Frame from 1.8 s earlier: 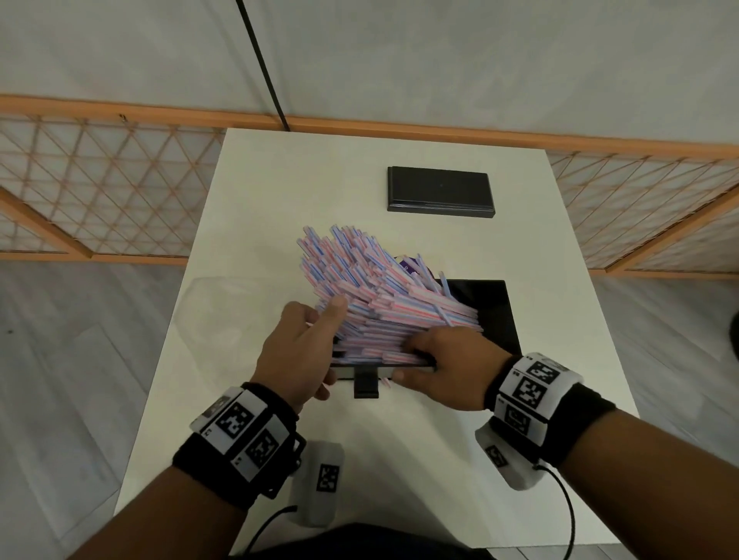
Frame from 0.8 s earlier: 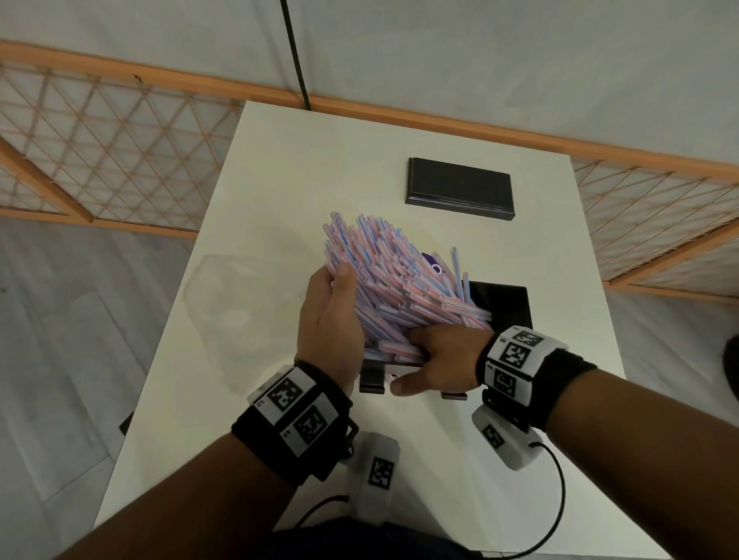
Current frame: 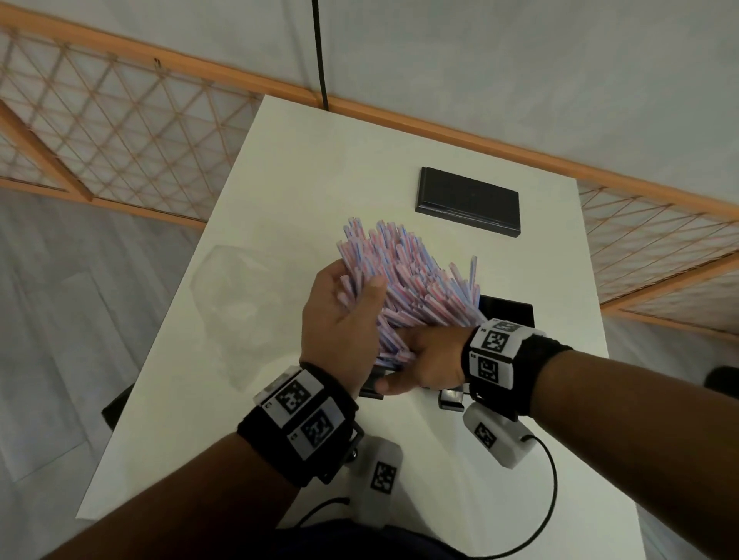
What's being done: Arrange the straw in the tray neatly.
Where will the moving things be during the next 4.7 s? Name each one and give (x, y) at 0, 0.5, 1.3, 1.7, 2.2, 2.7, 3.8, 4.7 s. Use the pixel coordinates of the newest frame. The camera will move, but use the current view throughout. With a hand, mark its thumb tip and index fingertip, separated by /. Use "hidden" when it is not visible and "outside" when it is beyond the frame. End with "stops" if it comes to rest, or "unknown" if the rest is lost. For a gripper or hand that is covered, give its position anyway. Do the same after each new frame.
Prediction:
bunch of pink and blue striped straws: (402, 286) (406, 283) (403, 283) (405, 286) (408, 298) (411, 299) (404, 300) (391, 300)
left hand: (379, 273)/(363, 260) (384, 274)/(345, 256) (395, 273)/(365, 248) (402, 282)/(344, 264) (398, 280)/(358, 260) (392, 262)/(352, 250) (365, 272)/(347, 268) (334, 237)/(303, 233)
right hand: (381, 378)/(384, 335) (370, 378)/(387, 360) (357, 376)/(359, 341) (368, 382)/(378, 328) (438, 397)/(422, 354) (429, 384)/(443, 388) (457, 342)/(482, 307) (442, 334)/(443, 310)

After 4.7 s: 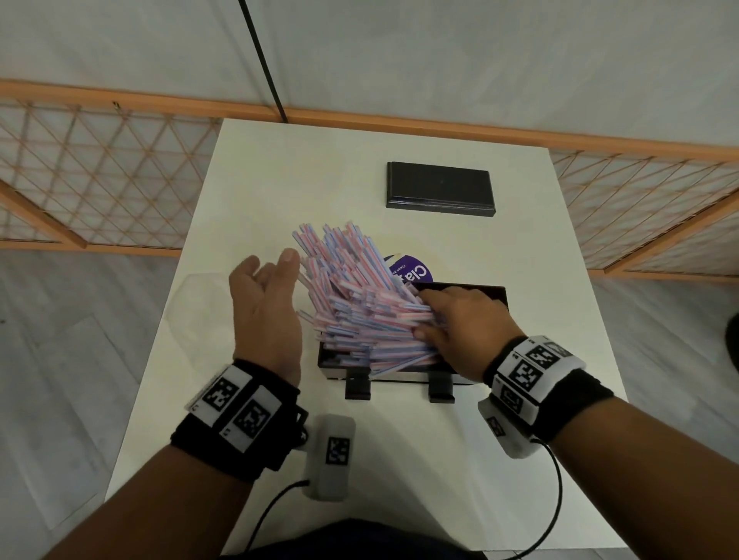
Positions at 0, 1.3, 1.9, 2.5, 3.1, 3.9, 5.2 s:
left hand: (282, 249)/(258, 250) (317, 282)/(313, 272) (319, 276)/(346, 275) (340, 285)/(345, 286) (363, 290)/(307, 276) (342, 295)/(324, 296) (334, 284)/(327, 292)
right hand: (413, 327)/(414, 303) (423, 325)/(459, 324) (382, 361)/(400, 342) (357, 375)/(373, 348) (370, 375)/(382, 338) (432, 330)/(424, 312) (395, 358)/(437, 348)

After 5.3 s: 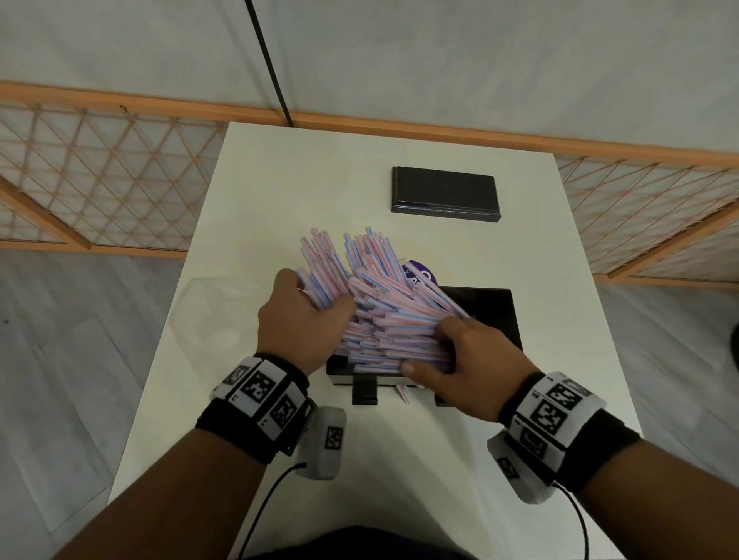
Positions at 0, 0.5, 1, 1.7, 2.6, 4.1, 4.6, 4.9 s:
left hand: (352, 290)/(325, 288) (357, 274)/(348, 270) (337, 277)/(341, 269) (350, 280)/(339, 264) (384, 301)/(340, 277) (377, 292)/(352, 281) (378, 292)/(340, 278) (372, 299)/(334, 278)
right hand: (404, 368)/(439, 355) (406, 366)/(436, 344) (402, 369)/(419, 364) (367, 382)/(377, 360) (372, 389)/(371, 333) (383, 405)/(369, 356) (371, 395)/(371, 331) (426, 393)/(415, 335)

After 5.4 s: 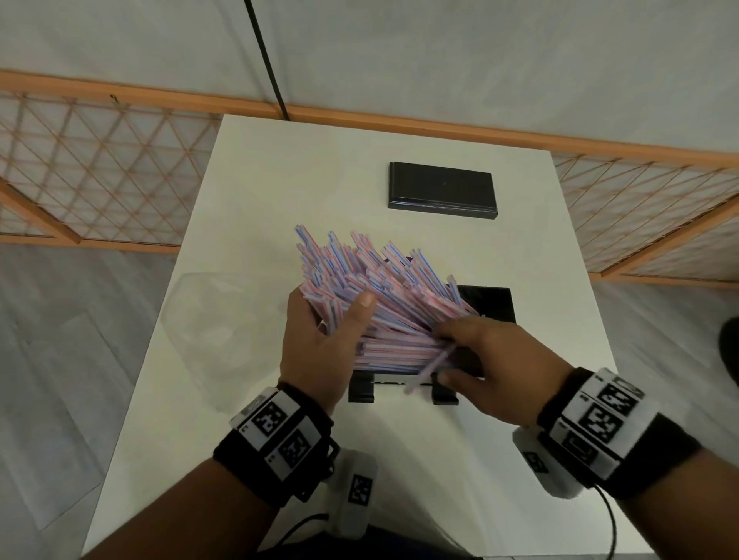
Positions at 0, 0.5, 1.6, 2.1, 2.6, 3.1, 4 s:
bunch of pink and blue striped straws: (380, 304) (370, 306) (379, 310) (371, 307) (374, 307) (375, 301) (362, 296)
left hand: (368, 289)/(339, 274) (329, 274)/(333, 272) (371, 293)/(338, 272) (353, 279)/(341, 270) (363, 295)/(347, 267) (365, 279)/(362, 260) (328, 258)/(303, 248)
right hand: (447, 379)/(436, 350) (411, 355)/(426, 309) (477, 327)/(480, 304) (425, 337)/(412, 279) (423, 384)/(432, 352) (382, 382)/(390, 337) (395, 369)/(396, 309)

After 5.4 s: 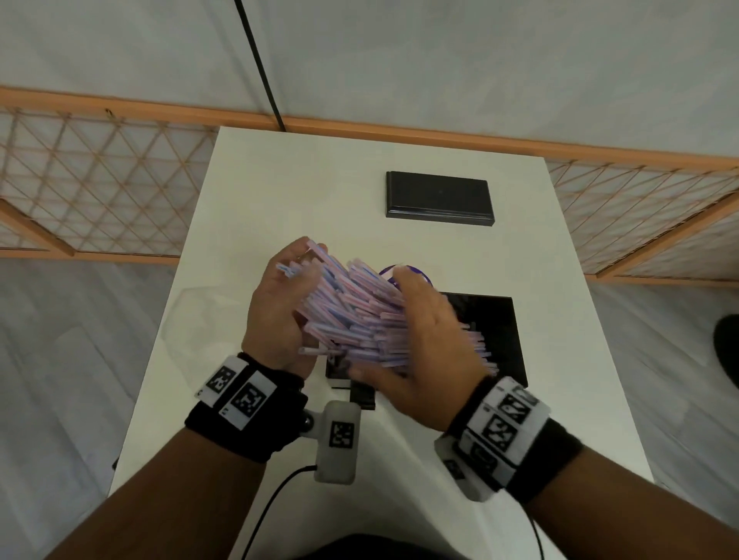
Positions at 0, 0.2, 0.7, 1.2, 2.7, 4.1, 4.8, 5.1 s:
bunch of pink and blue striped straws: (364, 314) (364, 316) (363, 316) (369, 309) (365, 297) (368, 297) (377, 312) (375, 311)
left hand: (328, 261)/(319, 246) (247, 264)/(310, 263) (295, 306)/(322, 278) (365, 302)/(351, 280) (367, 296)/(346, 278) (375, 310)/(355, 289) (365, 314)/(358, 301) (363, 318)/(358, 304)
right hand: (354, 364)/(391, 281) (429, 366)/(450, 343) (389, 393)/(407, 359) (373, 394)/(399, 369) (353, 377)/(387, 361) (359, 375)/(367, 319) (395, 402)/(404, 361) (388, 393)/(410, 360)

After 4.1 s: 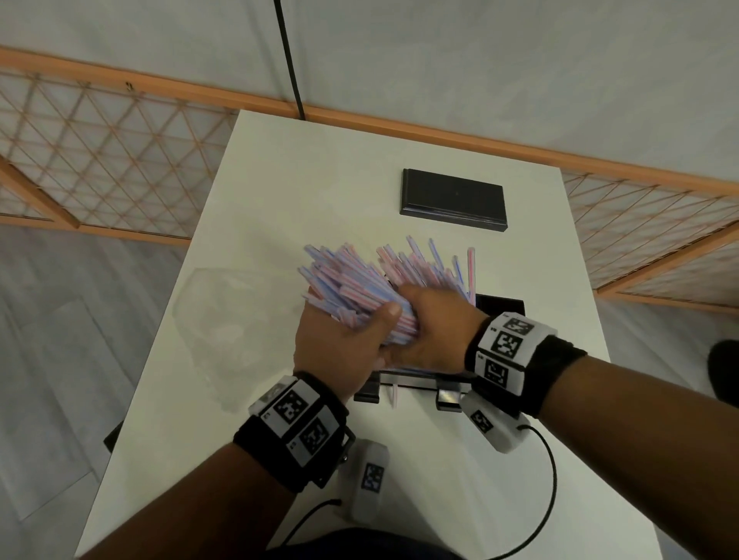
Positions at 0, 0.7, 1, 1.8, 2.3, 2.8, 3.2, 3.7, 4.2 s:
bunch of pink and blue striped straws: (383, 291) (392, 307) (389, 305) (387, 299) (389, 300) (387, 294) (389, 299) (394, 306) (387, 307)
left hand: (391, 304)/(371, 282) (382, 308)/(374, 294) (379, 312)/(374, 297) (376, 299)/(370, 282) (375, 299)/(368, 281) (386, 299)/(376, 280) (389, 307)/(372, 285) (386, 310)/(390, 299) (384, 317)/(373, 294)
right hand: (370, 367)/(380, 313) (403, 397)/(413, 358) (396, 388)/(418, 357) (387, 399)/(390, 357) (384, 399)/(390, 351) (377, 389)/(365, 329) (402, 388)/(399, 333) (436, 344)/(467, 284) (438, 355)/(461, 330)

